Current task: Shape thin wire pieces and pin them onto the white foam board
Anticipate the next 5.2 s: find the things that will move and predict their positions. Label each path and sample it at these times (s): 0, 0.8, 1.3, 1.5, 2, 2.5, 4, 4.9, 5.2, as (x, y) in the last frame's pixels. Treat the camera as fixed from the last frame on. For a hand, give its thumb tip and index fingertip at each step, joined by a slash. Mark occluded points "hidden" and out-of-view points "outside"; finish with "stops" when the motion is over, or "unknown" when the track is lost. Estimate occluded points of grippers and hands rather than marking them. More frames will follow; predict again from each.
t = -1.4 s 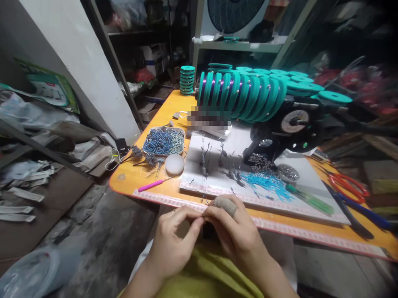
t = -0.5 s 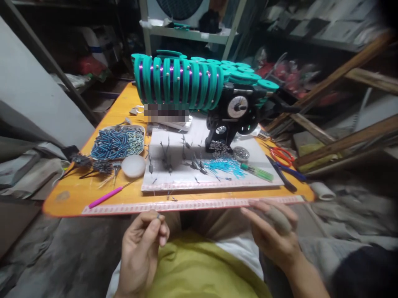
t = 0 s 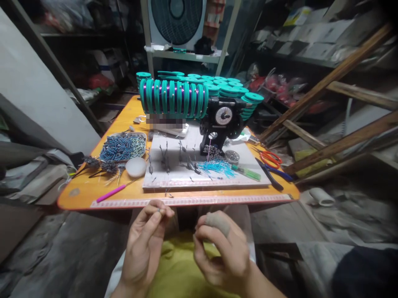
thin line with small fittings: (164, 211) (183, 208) (191, 205) (183, 200) (168, 192) (175, 188) (191, 205) (196, 201) (196, 203)
left hand: (160, 211)/(160, 215) (182, 210)/(181, 214) (190, 205)/(192, 211) (182, 201)/(182, 210) (167, 198)/(173, 201) (170, 197)/(177, 197) (180, 209)/(187, 209) (189, 209)/(199, 211) (192, 207)/(191, 217)

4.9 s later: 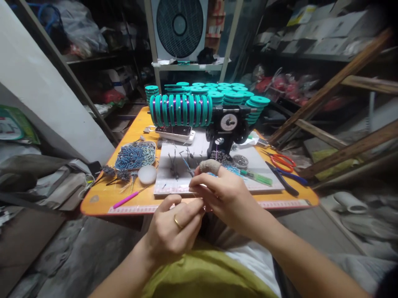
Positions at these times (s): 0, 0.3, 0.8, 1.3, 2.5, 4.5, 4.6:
thin line with small fittings: (205, 207) (205, 210) (211, 215) (217, 219) (198, 208) (202, 214) (202, 215)
left hand: (198, 215)/(209, 217) (201, 214)/(201, 223) (209, 215)/(208, 219) (215, 216)/(217, 222) (190, 210)/(197, 208) (203, 213)/(198, 224) (197, 215)/(200, 222)
right hand: (195, 187)/(191, 191) (217, 201)/(208, 193) (210, 223)/(210, 226) (230, 227)/(221, 225) (204, 196)/(193, 199) (204, 225)/(204, 221) (203, 210)/(201, 212)

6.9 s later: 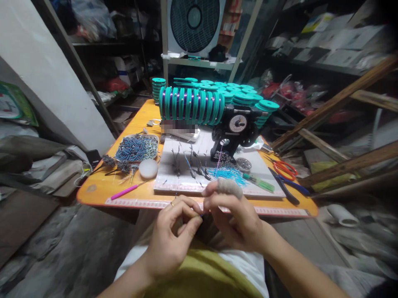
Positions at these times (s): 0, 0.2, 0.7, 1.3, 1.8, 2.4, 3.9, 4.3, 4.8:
thin line with small fittings: (203, 214) (203, 216) (204, 213) (205, 216) (204, 214) (202, 216) (194, 209) (191, 207) (194, 209)
left hand: (198, 216)/(198, 226) (201, 213)/(194, 225) (196, 219)/(206, 222) (200, 218)/(200, 226) (196, 221)/(206, 224) (200, 216)/(198, 227) (184, 215)/(197, 216) (186, 211)/(189, 218) (193, 209)/(189, 220)
right hand: (209, 212)/(202, 209) (203, 226)/(203, 219) (199, 196)/(194, 202) (204, 222)/(203, 221) (199, 198)/(195, 206) (202, 226)/(199, 225) (203, 204)/(192, 194) (200, 209)/(192, 207) (203, 214)/(195, 209)

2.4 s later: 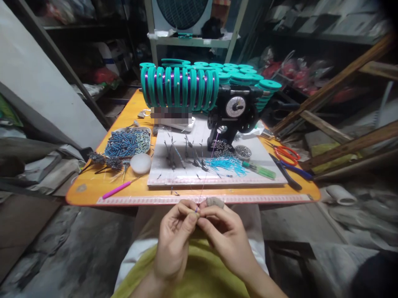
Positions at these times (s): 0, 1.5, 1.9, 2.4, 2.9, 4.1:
thin line with small fittings: (198, 211) (188, 205) (185, 203) (188, 205) (190, 198) (193, 198)
left hand: (196, 212)/(194, 223) (179, 212)/(191, 213) (180, 208)/(183, 215) (187, 205)/(184, 217) (180, 196)/(181, 195) (191, 204)/(194, 202)
right hand: (199, 221)/(195, 220) (198, 200)/(185, 190) (195, 205)/(186, 203) (198, 209)/(190, 205) (198, 200)/(194, 198) (197, 199)/(195, 196)

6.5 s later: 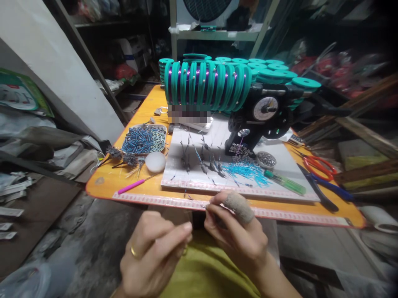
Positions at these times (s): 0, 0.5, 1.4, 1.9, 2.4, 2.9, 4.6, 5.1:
pink-handled needle tool: (131, 186) (131, 186) (131, 186) (131, 186) (127, 194) (184, 227) hidden hidden
thin line with small fittings: (204, 209) (204, 212) (202, 226) (173, 224) (183, 222) (199, 212) hidden hidden
left hand: (180, 226)/(189, 220) (185, 221)/(200, 214) (200, 223)/(201, 227) (147, 203)/(150, 197) (131, 194)/(132, 194) (180, 228)/(187, 221) unknown
right hand: (211, 211)/(207, 207) (210, 217)/(205, 214) (207, 240)/(200, 235) (182, 232)/(172, 230) (192, 224)/(186, 224) (203, 216)/(202, 215) (207, 196)/(194, 195) (324, 198)/(330, 177)

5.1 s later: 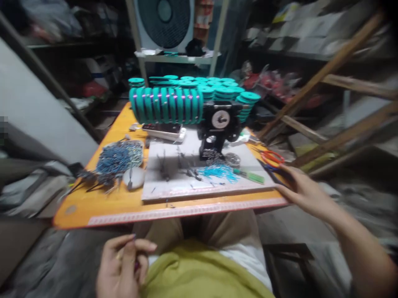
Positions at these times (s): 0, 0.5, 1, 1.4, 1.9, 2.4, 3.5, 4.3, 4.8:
pink-handled needle tool: hidden (142, 276) hidden hidden hidden outside hidden hidden hidden
blue and black pliers: (277, 173) (237, 203) (169, 254) (167, 256) (163, 265) (167, 259) hidden (247, 180) (247, 180)
thin line with small fittings: hidden (147, 244) (135, 249) (137, 251) (142, 247) (139, 245) (135, 243) (134, 223) (142, 217)

